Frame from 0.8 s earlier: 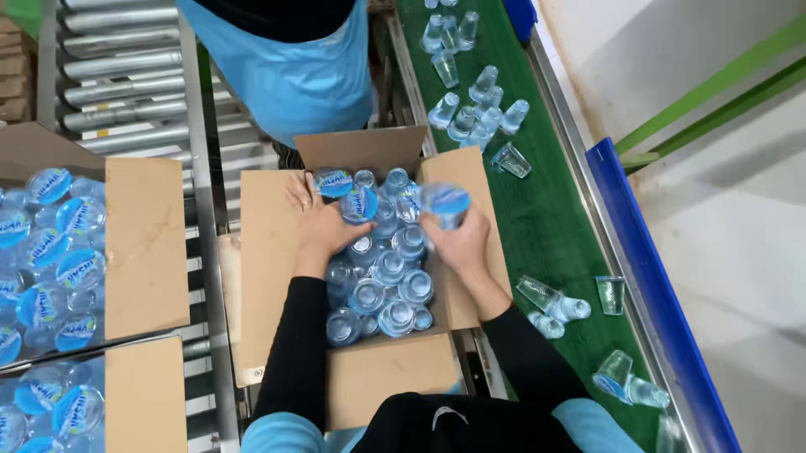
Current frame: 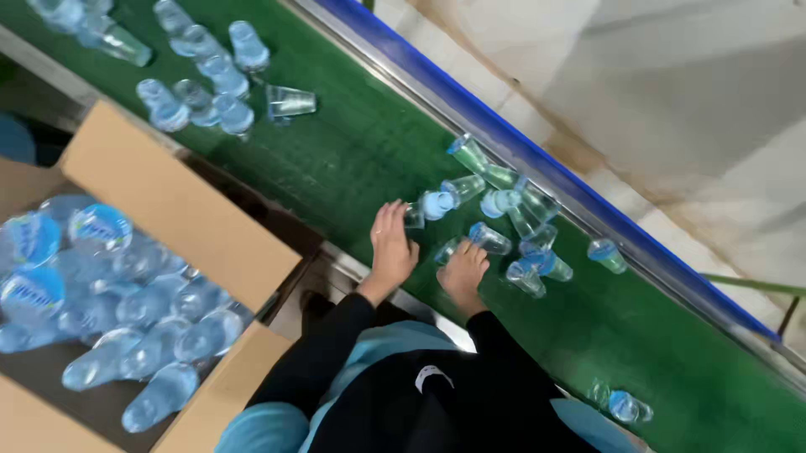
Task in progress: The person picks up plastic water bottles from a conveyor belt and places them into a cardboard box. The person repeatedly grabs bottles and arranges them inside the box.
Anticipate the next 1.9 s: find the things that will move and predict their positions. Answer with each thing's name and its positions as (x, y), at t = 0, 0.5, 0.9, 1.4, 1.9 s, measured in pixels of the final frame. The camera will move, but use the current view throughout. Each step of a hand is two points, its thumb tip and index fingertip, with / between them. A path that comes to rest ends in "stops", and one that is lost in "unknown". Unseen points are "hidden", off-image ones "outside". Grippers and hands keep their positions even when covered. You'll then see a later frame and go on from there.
bunch of blue-lidded water cups: (426, 209) (463, 232) (128, 323) (83, 317) (71, 325)
pair of blue-lidded water cups: (471, 245) (477, 279) (376, 246) (172, 263) (154, 275)
left hand: (415, 255)/(402, 210) (458, 210)/(456, 230) (155, 316)/(155, 303) (154, 336)/(98, 342) (319, 204)/(314, 207)
right hand: (443, 278)/(462, 251) (484, 309)/(477, 287) (396, 305)/(368, 257) (229, 290)/(153, 261) (374, 251)/(396, 217)

